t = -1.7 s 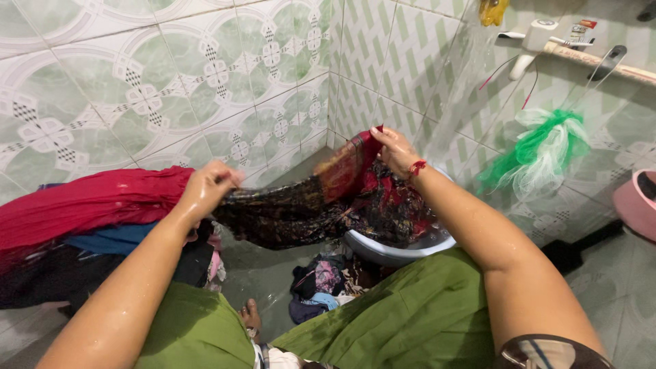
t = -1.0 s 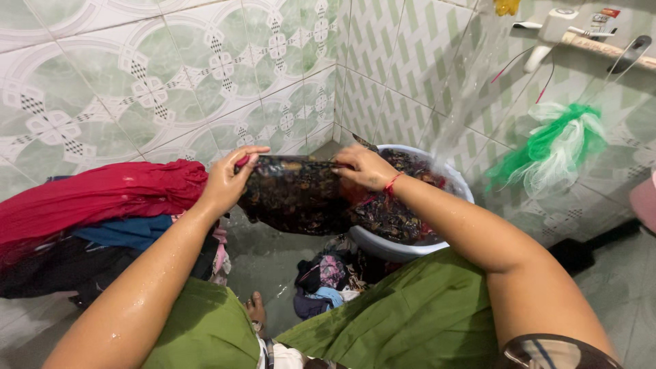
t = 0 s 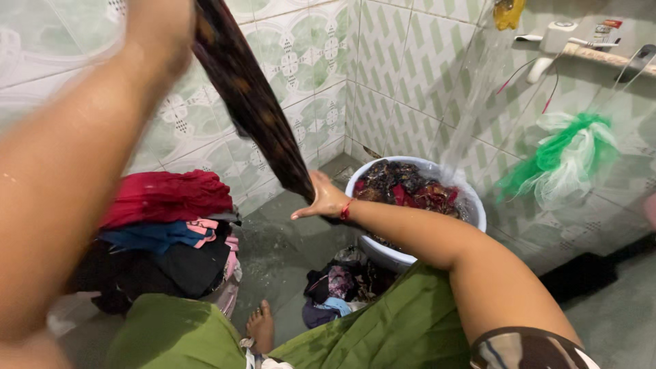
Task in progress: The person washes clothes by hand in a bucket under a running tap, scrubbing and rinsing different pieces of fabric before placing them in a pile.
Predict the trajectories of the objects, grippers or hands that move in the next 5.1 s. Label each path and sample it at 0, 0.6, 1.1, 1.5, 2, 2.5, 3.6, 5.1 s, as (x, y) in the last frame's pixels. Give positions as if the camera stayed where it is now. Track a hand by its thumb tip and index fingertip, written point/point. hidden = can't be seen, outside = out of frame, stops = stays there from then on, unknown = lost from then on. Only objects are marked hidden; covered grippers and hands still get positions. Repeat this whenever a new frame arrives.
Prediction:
long black and red patterned cloth: (297, 174) (280, 233) (327, 204) (318, 202) (281, 137) (247, 135) (317, 215) (309, 211)
left hand: (242, 70)/(248, 61) (199, 151)/(205, 145) (306, 193)/(299, 171) (308, 195)/(304, 187) (257, 201)/(255, 196) (260, 248)/(256, 251) (315, 203)/(310, 190) (272, 181)/(256, 152)
right hand: (297, 217)/(301, 181) (344, 198)/(336, 189) (320, 181)/(309, 162) (317, 191)/(310, 171) (333, 198)/(333, 193) (363, 198)/(363, 196) (320, 196)/(311, 176) (369, 176)/(357, 154)

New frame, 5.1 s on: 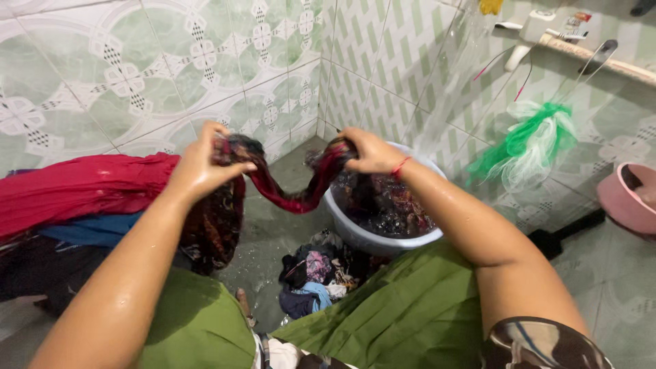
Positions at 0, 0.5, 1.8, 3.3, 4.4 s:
long black and red patterned cloth: (287, 200) (289, 209) (235, 187) (177, 194) (315, 218)
left hand: (248, 166)/(229, 135) (287, 184)/(276, 177) (201, 154)/(176, 112) (80, 146)/(64, 133) (307, 186)/(313, 160)
right hand: (349, 164)/(337, 141) (294, 178)/(285, 151) (362, 165)/(358, 146) (366, 233)/(358, 219) (319, 173)/(311, 122)

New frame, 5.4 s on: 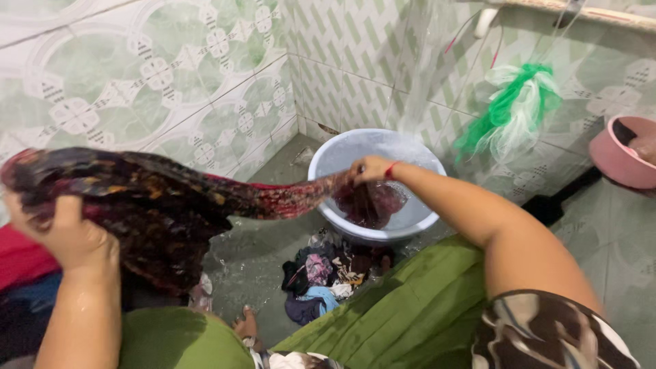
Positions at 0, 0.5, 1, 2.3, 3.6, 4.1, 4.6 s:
long black and red patterned cloth: (169, 205) (242, 195) (302, 202) (369, 193) (323, 161) (209, 192) (193, 218)
left hand: (77, 187)/(40, 166) (209, 164)/(186, 133) (316, 164)/(316, 135) (358, 207)/(359, 196) (289, 142)/(282, 125) (169, 173)/(151, 161) (178, 179)/(163, 171)
right hand: (354, 185)/(352, 180) (333, 104)/(336, 74) (325, 135)/(311, 90) (389, 219)/(380, 194) (388, 194)/(394, 158) (380, 190)/(378, 164) (263, 239)/(251, 183)

